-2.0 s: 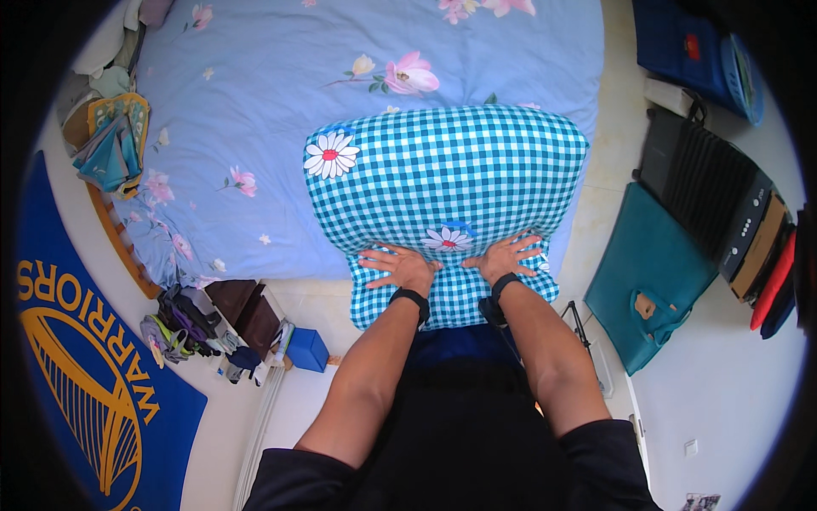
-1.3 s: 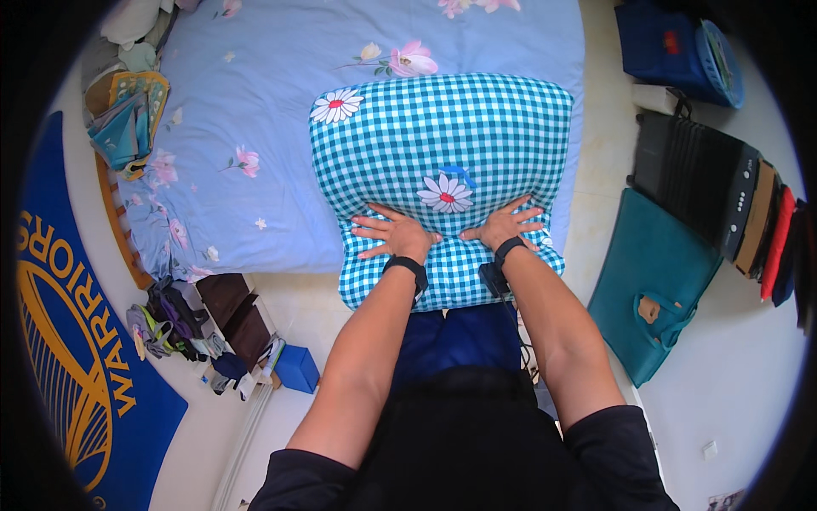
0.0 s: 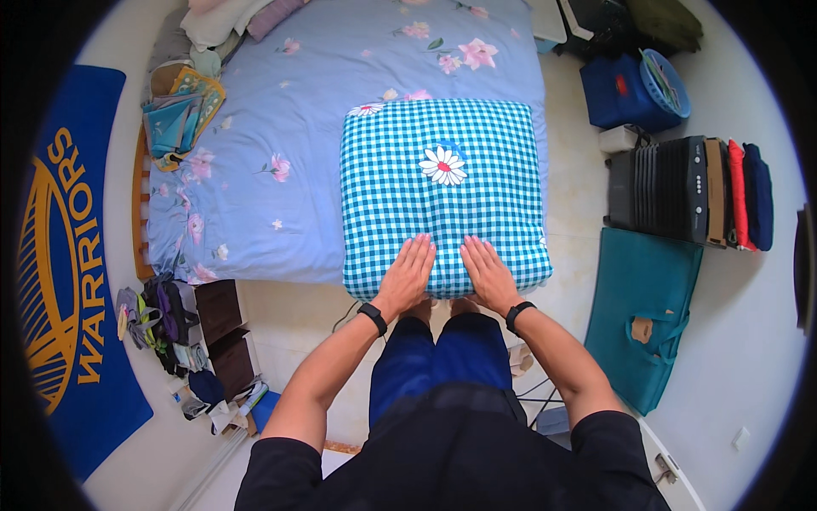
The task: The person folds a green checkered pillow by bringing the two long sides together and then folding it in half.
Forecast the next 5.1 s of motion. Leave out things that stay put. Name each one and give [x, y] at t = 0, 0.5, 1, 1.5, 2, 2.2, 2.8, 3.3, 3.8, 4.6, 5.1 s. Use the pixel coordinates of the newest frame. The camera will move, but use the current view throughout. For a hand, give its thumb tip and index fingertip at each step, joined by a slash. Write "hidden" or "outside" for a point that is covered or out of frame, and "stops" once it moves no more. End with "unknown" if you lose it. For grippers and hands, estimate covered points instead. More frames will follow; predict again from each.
teal checkered pillow with daisies: [444, 195] [441, 202] [451, 234] [473, 203] [490, 200] [487, 197] [486, 193] [482, 197] [474, 185] stops
left hand: [426, 279]/[430, 246] [422, 278]/[436, 248] [369, 254]/[389, 233] [384, 258]/[380, 216] [433, 217]/[483, 164] [429, 213]/[485, 168] [440, 213]/[488, 164] [428, 187]/[477, 141] [414, 173]/[464, 137] [418, 195]/[461, 148] [423, 211]/[464, 160]
right hand: [471, 283]/[463, 246] [481, 276]/[469, 247] [519, 261]/[511, 235] [513, 254]/[516, 228] [503, 257]/[496, 262] [488, 252]/[482, 260] [485, 249]/[481, 251] [471, 241]/[469, 243] [455, 235]/[443, 234] [440, 244]/[437, 243] [434, 249]/[431, 254]

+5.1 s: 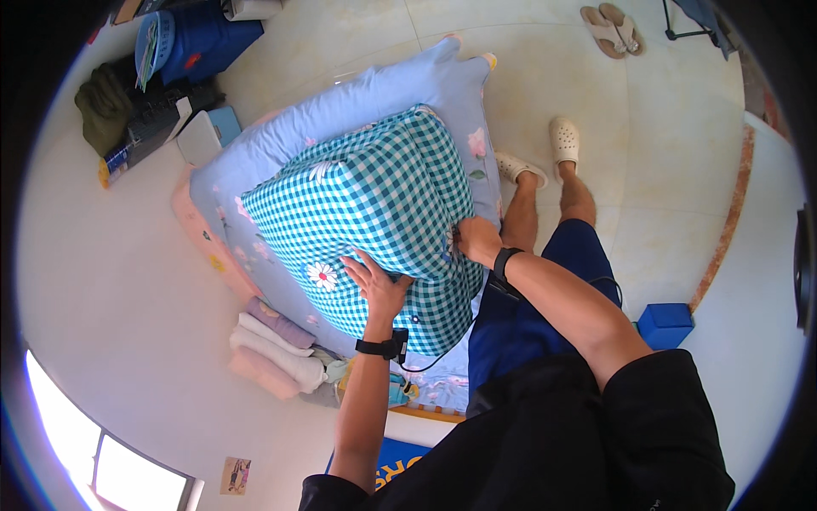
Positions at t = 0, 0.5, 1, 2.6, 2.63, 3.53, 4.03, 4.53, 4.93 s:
teal checkered pillow with daisies: [370, 224] [369, 230] [374, 234] [391, 289] [390, 288] [403, 267] [417, 234] [415, 238] [420, 228]
left hand: [412, 277]/[354, 252] [415, 275]/[357, 249] [405, 313]/[369, 296] [485, 283]/[426, 296] [485, 284]/[426, 297] [468, 282]/[443, 279] [463, 343]/[439, 347] [468, 292]/[466, 274] [407, 277]/[416, 263]
right hand: [456, 242]/[465, 239] [465, 238]/[471, 237] [471, 238]/[472, 238] [462, 256]/[410, 276] [463, 251]/[405, 276] [474, 204]/[424, 232] [495, 195]/[431, 198] [504, 164]/[432, 153] [508, 137]/[439, 146]

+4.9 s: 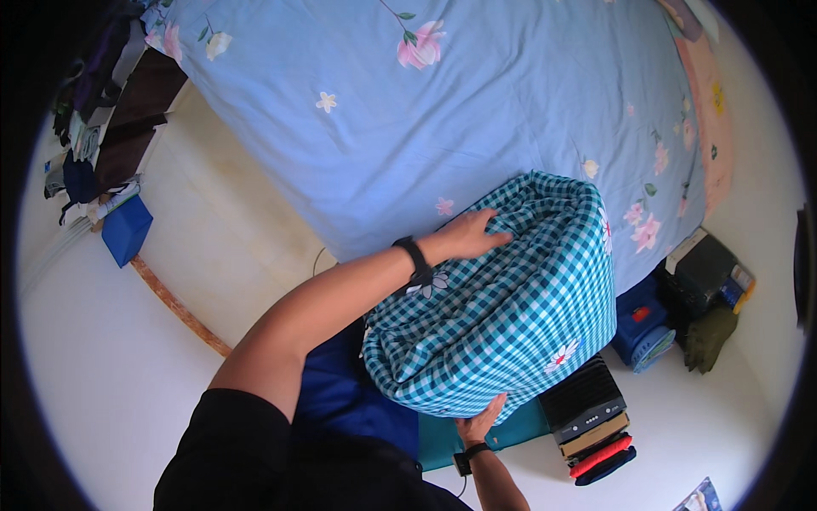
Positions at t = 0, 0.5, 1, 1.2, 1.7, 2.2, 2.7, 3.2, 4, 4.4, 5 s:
teal checkered pillow with daisies: [500, 300] [499, 299] [499, 294] [506, 291] [517, 286] [560, 318] [551, 312] [526, 274] [577, 315] [574, 307] [584, 298]
left hand: [511, 239]/[494, 213] [529, 251]/[521, 224] [472, 237]/[452, 214] [458, 217]/[460, 202] [611, 108]/[595, 84] [605, 282]/[628, 231] [612, 254]/[627, 213] [615, 249]/[624, 206] [671, 316]/[690, 258] [561, 337]/[631, 299] [464, 348]/[538, 309]
right hand: [458, 407]/[495, 392] [447, 415]/[486, 400] [447, 403]/[486, 389] [447, 393]/[484, 378] [445, 387]/[488, 365] [480, 382]/[504, 365] [493, 377]/[516, 364] [470, 379]/[468, 377] [484, 350]/[481, 336] [484, 347]/[500, 339] [521, 397]/[571, 372]

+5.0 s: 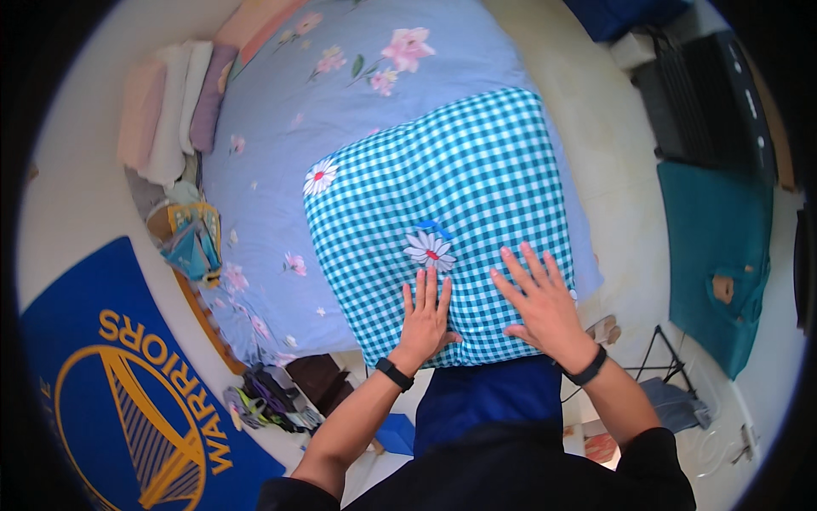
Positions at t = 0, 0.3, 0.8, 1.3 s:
teal checkered pillow with daisies: [444, 230] [462, 234] [482, 241] [495, 252]
left hand: [460, 342]/[445, 279] [442, 332]/[416, 276] [460, 335]/[435, 278] [477, 347]/[457, 284]
right hand: [512, 330]/[496, 275] [542, 314]/[518, 253] [544, 321]/[519, 252] [565, 335]/[545, 261]

